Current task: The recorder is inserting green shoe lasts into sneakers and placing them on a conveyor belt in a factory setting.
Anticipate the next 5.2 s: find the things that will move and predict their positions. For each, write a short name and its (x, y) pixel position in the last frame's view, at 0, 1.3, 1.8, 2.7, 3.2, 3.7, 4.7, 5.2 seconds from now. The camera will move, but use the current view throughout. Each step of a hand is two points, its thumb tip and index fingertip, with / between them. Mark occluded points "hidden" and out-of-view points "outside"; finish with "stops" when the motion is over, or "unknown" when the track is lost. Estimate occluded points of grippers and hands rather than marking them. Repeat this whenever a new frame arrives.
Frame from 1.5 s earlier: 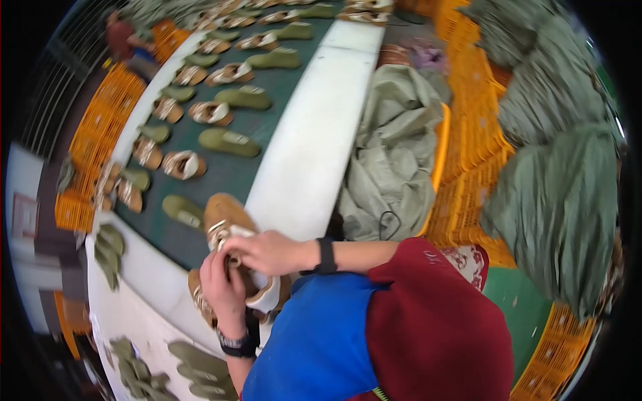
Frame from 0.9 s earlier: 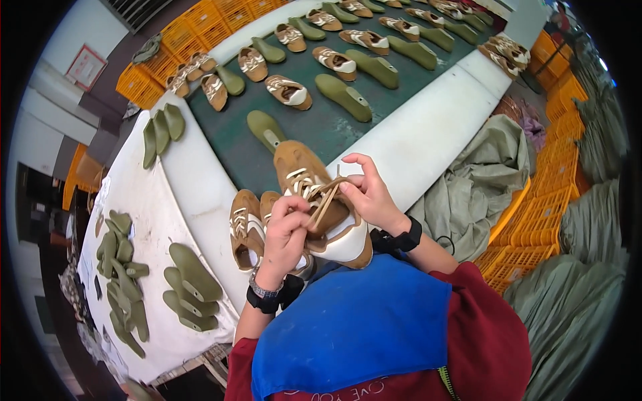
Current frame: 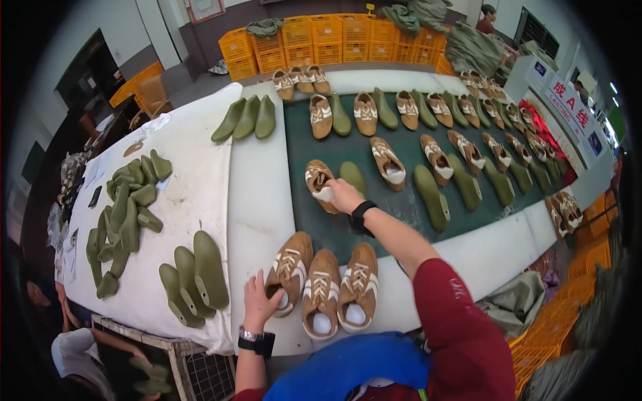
brown sneaker with white stripes: (322, 185) (348, 174) stops
brown sneaker with white stripes: (358, 286) (448, 264) (378, 300) (373, 295) (431, 277) (442, 272) (426, 263) (448, 258)
brown sneaker with white stripes: (289, 273) (383, 303) hidden hidden (378, 293) stops
green shoe last: (210, 269) (210, 269) (210, 269) (210, 269) (210, 269) (215, 271) (327, 311) (327, 311)
green shoe last: (192, 282) (192, 282) (192, 282) (192, 282) (192, 282) (191, 272) (309, 274) (309, 274)
green shoe last: (179, 296) (179, 296) (179, 296) (179, 296) (179, 296) (179, 296) (194, 291) (262, 282)
left hand: (282, 291)/(262, 270) (378, 299)/(373, 267) (358, 295)/(350, 280) (351, 301)/(364, 303) (221, 290)/(199, 280) (205, 278)/(193, 284) (204, 310)/(200, 305) (287, 303)/(266, 281)
right hand: (330, 204)/(329, 190) (450, 279)/(457, 263) (388, 301)/(383, 288) (396, 283)/(404, 269) (446, 277)/(449, 262) (456, 273)/(460, 262) (443, 264)/(445, 251) (461, 259)/(464, 247)

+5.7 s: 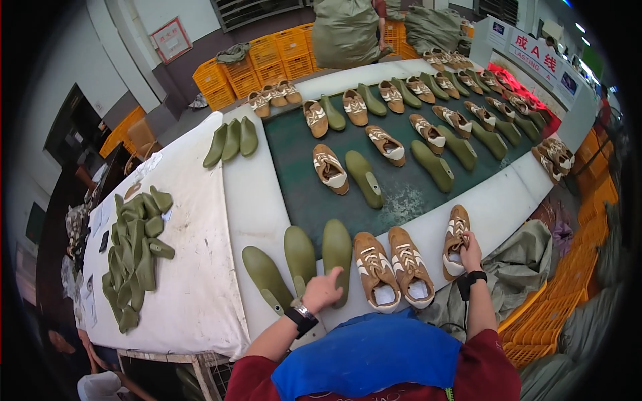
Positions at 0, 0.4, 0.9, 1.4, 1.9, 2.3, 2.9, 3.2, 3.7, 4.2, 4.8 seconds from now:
brown sneaker with white stripes: (456, 242) (455, 240) (458, 241) (445, 223) (410, 251) (422, 249) (373, 260) (352, 271) (368, 234) (277, 159) (286, 163)
green shoe last: (337, 259) (322, 198) (303, 203) (318, 196) stops
green shoe last: (267, 280) (267, 280) (267, 280) (267, 280) (267, 280) (267, 280) (267, 280) (267, 280) (266, 278) (268, 265) (271, 256)
left hand: (340, 287)/(339, 269) (308, 196)/(305, 191) (304, 218)/(300, 204) (343, 238)/(342, 211) (366, 250)/(367, 236) (373, 259)/(378, 240) (343, 269)/(356, 257) (339, 273)/(343, 268) (298, 289)/(277, 278) (307, 285)/(295, 288) (310, 294)/(296, 295)
right hand: (465, 247)/(466, 234) (463, 248)/(464, 237) (460, 253)/(462, 240) (433, 234)/(436, 218) (388, 257)/(389, 247) (408, 262)/(404, 253) (382, 279)/(383, 255) (366, 309)/(362, 291) (394, 265)/(397, 251) (298, 168)/(301, 167) (299, 185)/(291, 177)

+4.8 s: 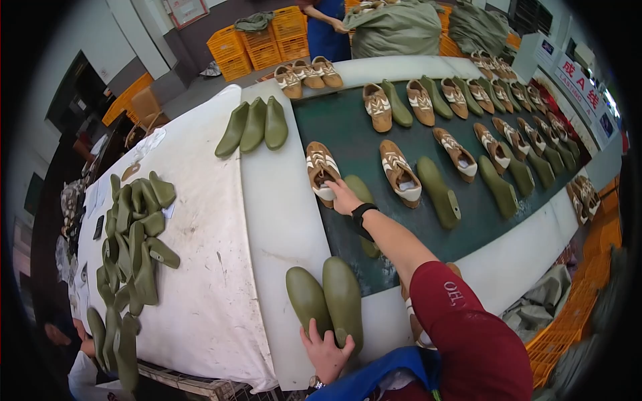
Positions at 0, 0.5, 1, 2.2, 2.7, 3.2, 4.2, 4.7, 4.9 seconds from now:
brown sneaker with white stripes: (323, 172) (353, 194) stops
brown sneaker with white stripes: (412, 311) (418, 306) (407, 318) (426, 331) (432, 333) (422, 330) (406, 322) stops
brown sneaker with white stripes: (451, 270) (451, 270) (451, 270) (451, 270) (451, 270) (451, 270) (448, 318) (457, 316) (466, 312)
green shoe last: (343, 301) (349, 316) (397, 337) stops
green shoe last: (308, 301) (307, 305) (326, 333) stops
left hand: (348, 338)/(332, 338) (340, 331)/(325, 330) (391, 340)/(385, 324) (415, 345)/(421, 334) (419, 357)/(427, 346) (403, 342)/(413, 331) (432, 332)/(432, 314) (319, 359)/(307, 350) (340, 370)/(330, 364)
right hand: (334, 198)/(325, 186) (430, 302)/(422, 292) (420, 319)/(419, 305) (438, 351)/(435, 348) (432, 359)/(438, 353) (434, 354)/(439, 332) (456, 324)/(460, 310) (458, 323)/(454, 310) (407, 342)/(397, 329)

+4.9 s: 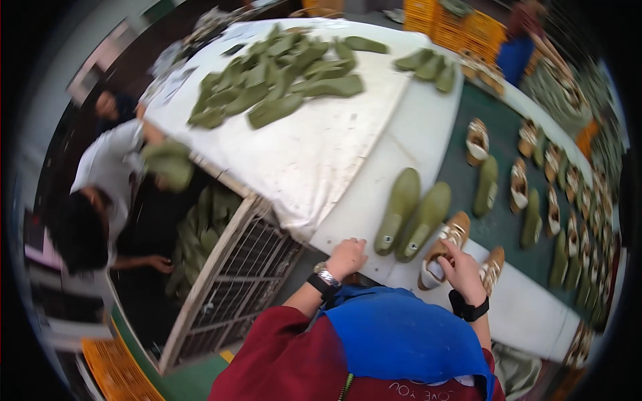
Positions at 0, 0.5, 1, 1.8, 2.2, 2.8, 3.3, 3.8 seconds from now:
green shoe last: (424, 221) (427, 218) (432, 217) (437, 213) (438, 210) stops
green shoe last: (397, 211) (397, 211) (397, 211) (407, 201) (407, 197) stops
left hand: (365, 257)/(362, 246) (356, 277)/(364, 260) (347, 255)/(353, 240) (406, 232)/(411, 222) stops
right hand: (443, 261)/(445, 244) (423, 228)/(427, 218) (413, 243)/(426, 223) (405, 242)/(416, 225) stops

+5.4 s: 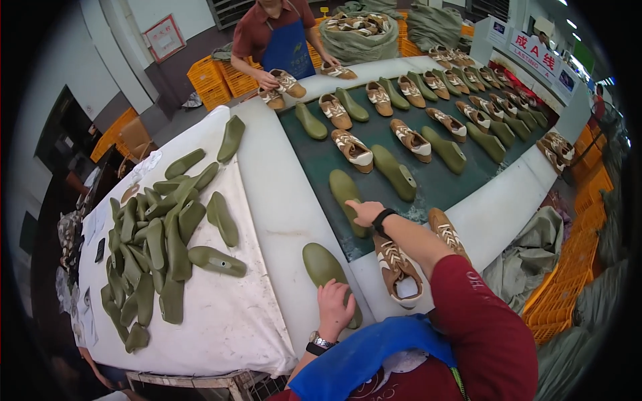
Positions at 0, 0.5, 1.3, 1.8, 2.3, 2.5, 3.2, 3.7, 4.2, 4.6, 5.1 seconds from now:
brown sneaker with white stripes: (397, 269) (393, 265) (389, 266) (327, 197) (323, 180) stops
brown sneaker with white stripes: (447, 236) (447, 236) (447, 236) (447, 236) (447, 236) (447, 236) (434, 244) (364, 275) (428, 247) (418, 254) (412, 260)
green shoe last: (329, 279) (327, 280) (324, 281) (322, 279) (320, 277) (320, 278) (323, 282) (325, 283) (317, 284) (315, 287) (312, 282)
left hand: (352, 297)/(348, 288) (349, 296)/(345, 287) (346, 295)/(343, 288) (346, 297)/(342, 289) (345, 298)/(341, 289) (344, 297)/(341, 288) (334, 292)/(334, 286) (329, 292)/(331, 286) (321, 291)/(315, 283) (321, 292)/(307, 283) (320, 293)/(306, 285)
right hand: (358, 219)/(350, 207) (406, 311)/(404, 298) (399, 310)/(402, 299) (329, 210)/(331, 202) (344, 218)/(335, 210) (353, 255)/(345, 247) (431, 263)/(442, 242) (383, 295)/(383, 271) (445, 260)/(452, 239) (439, 269)/(441, 247) (436, 272)/(435, 250)

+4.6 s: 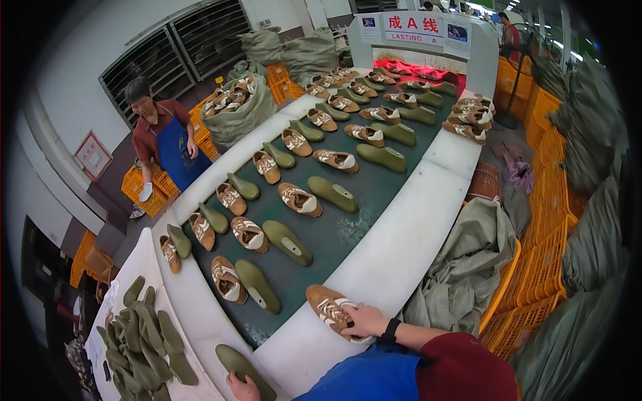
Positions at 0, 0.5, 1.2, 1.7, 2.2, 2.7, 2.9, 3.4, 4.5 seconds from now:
brown sneaker with white stripes: (338, 313) (320, 307) (317, 309) (337, 314) (336, 314) (339, 329) (329, 346) (275, 379) (267, 379)
green shoe last: (244, 372) (239, 368) (239, 371) hidden hidden hidden hidden (224, 374) (224, 374)
left hand: (246, 376)/(233, 372) (245, 378)/(232, 374) (244, 376)/(231, 372) (247, 377)/(233, 374) (246, 376)/(232, 372) (245, 376)/(234, 371) (245, 376)/(235, 371) (274, 364)/(261, 349) (281, 356)/(265, 336)
right hand: (343, 333)/(344, 309) (340, 338)/(336, 315) (339, 337)/(335, 313) (340, 336)/(337, 316) (340, 335)/(336, 315) (335, 336)/(331, 311) (335, 337)/(329, 322) (293, 351)/(291, 343) (289, 363)/(300, 360)

